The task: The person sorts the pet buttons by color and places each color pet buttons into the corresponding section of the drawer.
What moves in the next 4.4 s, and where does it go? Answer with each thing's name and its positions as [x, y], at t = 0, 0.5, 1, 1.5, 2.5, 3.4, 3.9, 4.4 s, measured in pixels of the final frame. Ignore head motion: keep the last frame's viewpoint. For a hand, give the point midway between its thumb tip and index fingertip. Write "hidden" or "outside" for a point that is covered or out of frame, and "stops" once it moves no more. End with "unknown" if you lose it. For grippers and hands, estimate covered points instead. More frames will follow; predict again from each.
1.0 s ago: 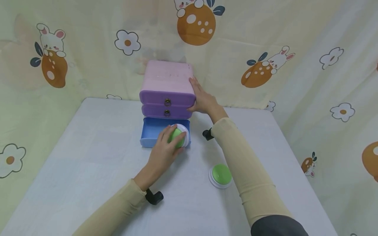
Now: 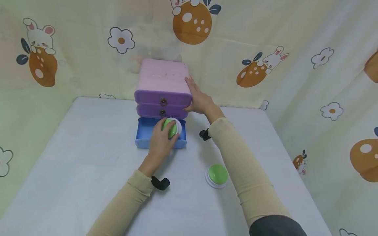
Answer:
green pet button with white base: [172, 128] [164, 128] [160, 130] [157, 131] [154, 132] [150, 131] stops
left hand: [184, 127] [176, 126] [172, 128] [166, 128] [165, 132] [195, 136] [227, 173] [236, 181]

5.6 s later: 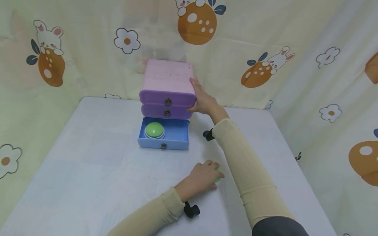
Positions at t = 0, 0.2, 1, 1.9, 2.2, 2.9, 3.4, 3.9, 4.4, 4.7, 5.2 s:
green pet button with white base: [215, 175] [211, 174] [193, 172] [190, 166] [191, 162] [191, 150] [186, 135] [179, 126] [177, 126] [178, 128] [179, 130]
left hand: [227, 180] [222, 180] [202, 175] [201, 168] [202, 163] [204, 149] [199, 134] [192, 127] [190, 128] stops

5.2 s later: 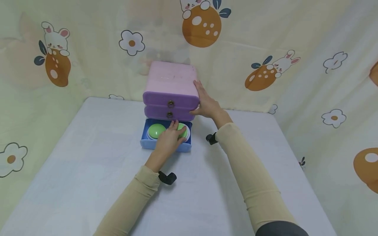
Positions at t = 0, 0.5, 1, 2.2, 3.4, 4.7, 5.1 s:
green pet button with white base: [181, 132] [181, 134] [181, 135] [177, 136] [171, 135] stops
left hand: [193, 132] [193, 134] [194, 135] [191, 136] [143, 110] [152, 132] unknown

